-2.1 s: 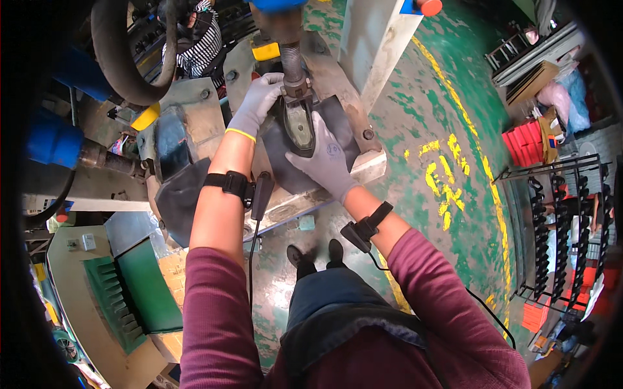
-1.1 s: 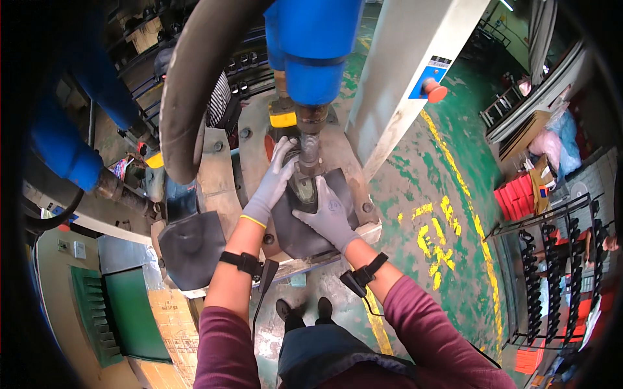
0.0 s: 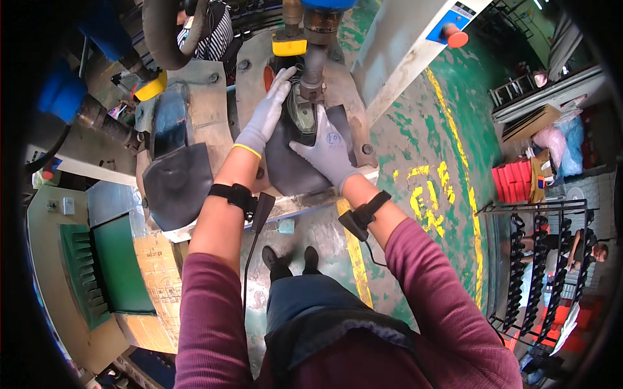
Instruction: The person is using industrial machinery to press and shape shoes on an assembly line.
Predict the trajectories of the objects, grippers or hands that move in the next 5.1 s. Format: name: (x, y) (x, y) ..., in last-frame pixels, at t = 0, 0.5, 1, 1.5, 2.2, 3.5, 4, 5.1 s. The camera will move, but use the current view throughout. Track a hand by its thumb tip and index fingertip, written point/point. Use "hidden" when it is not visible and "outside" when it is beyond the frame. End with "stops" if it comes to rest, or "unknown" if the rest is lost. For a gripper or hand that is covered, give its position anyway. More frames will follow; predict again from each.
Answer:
black leather shoe: (302, 109) (297, 102) (298, 97) (298, 97) (302, 97) stops
right hand: (292, 146)/(320, 107) (297, 143)/(323, 101) (314, 213)/(329, 187) (360, 291)/(363, 290) (299, 134)/(337, 106) (298, 128)/(330, 104) (296, 135)/(329, 108) (297, 132)/(323, 102)

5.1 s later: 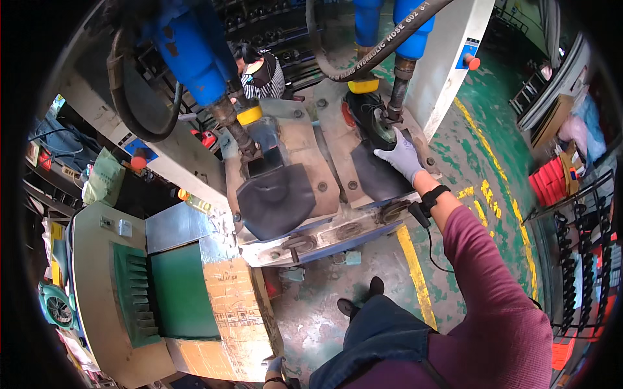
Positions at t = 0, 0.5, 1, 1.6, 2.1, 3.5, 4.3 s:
left hand: (286, 353)/(272, 355) (283, 356)/(276, 355) (300, 345)/(293, 341) (298, 355)/(294, 352) (269, 352)/(250, 347) (313, 354)/(303, 350) outside
right hand: (377, 151)/(392, 127) (378, 152)/(392, 127) (391, 128)/(393, 104) (395, 131)/(393, 113) (424, 270)/(429, 277) (447, 291)/(451, 293) (397, 302)/(411, 306)

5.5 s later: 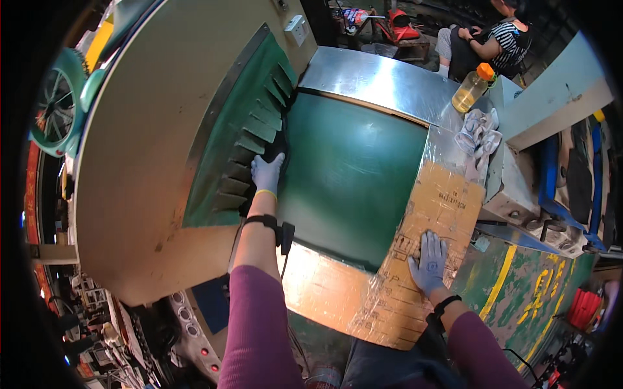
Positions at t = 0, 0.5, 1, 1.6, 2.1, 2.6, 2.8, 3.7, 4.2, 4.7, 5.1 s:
black leather shoe: (274, 151) (289, 166) (494, 320) (591, 218) (580, 157) (577, 153) (578, 153) (578, 140) (576, 133) stops
left hand: (283, 155)/(257, 155) (287, 163)/(284, 159) (473, 337)/(495, 297) (598, 250)/(593, 212) (580, 180)/(573, 146) (575, 183)/(572, 141) (579, 183)/(573, 141) (575, 179)/(566, 135) (382, 307)/(355, 289) (380, 306)/(355, 292) (381, 302)/(369, 292)
right hand: (411, 259)/(426, 235) (403, 257)/(417, 234) (503, 292)/(478, 303) (590, 226)/(587, 203) (582, 193)/(585, 165) (574, 186)/(588, 160) (575, 183)/(588, 158) (575, 187)/(588, 161) (512, 338)/(512, 338) (510, 327)/(507, 326) (518, 320)/(516, 322)

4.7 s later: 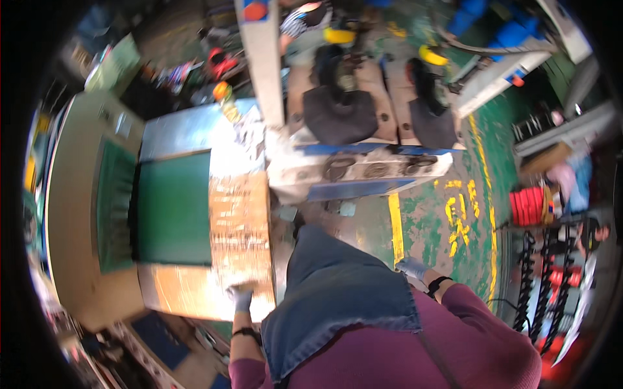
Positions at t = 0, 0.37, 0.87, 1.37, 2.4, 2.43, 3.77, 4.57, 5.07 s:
black leather shoe: (428, 88) (428, 88) (428, 88) (427, 87) (381, 268) (374, 283) hidden hidden outside
black leather shoe: (334, 73) (334, 73) (334, 73) (334, 73) (334, 73) (334, 73) (334, 73) (334, 73) (307, 195)
left hand: (252, 292)/(229, 287) (244, 288)/(235, 283) (251, 255)/(244, 246) (385, 186)/(379, 171) (391, 279)/(379, 249) (382, 297)/(368, 270) outside (264, 376)/(247, 374) (294, 309)/(281, 302)
right hand: (395, 267)/(394, 268) (393, 258)/(396, 260) (430, 146)/(444, 134) (420, 106)/(438, 100) (429, 214)/(421, 208) (428, 213)/(420, 207) (388, 277)/(385, 268) (317, 92)/(322, 90) (318, 88)/(315, 80)

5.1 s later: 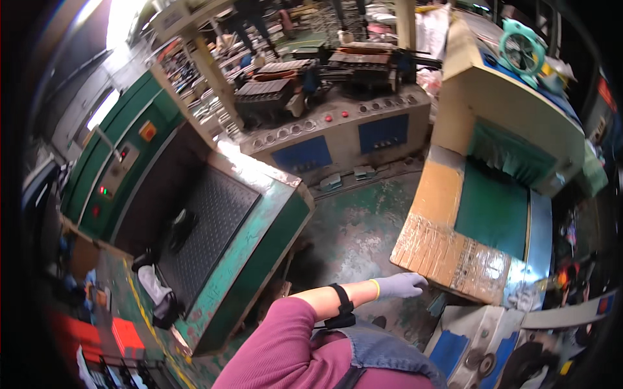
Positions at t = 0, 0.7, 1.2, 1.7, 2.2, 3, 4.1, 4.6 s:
black leather shoe: (504, 328) (376, 238) (195, 239) (194, 249) hidden hidden hidden hidden
black leather shoe: hidden hidden hidden hidden (489, 160) (500, 179) (486, 258) outside
left hand: (420, 291)/(425, 283) (345, 230)/(369, 233) (186, 251)/(192, 244) (183, 258)/(202, 261) (251, 177)/(257, 184) (481, 177)/(481, 166) (468, 213)/(475, 206) outside
right hand: (548, 353)/(550, 352) (368, 274)/(389, 236) (344, 264)/(350, 256) (370, 273)/(375, 271) (428, 296)/(432, 293) (441, 267)/(466, 277) (428, 323)/(432, 313) outside

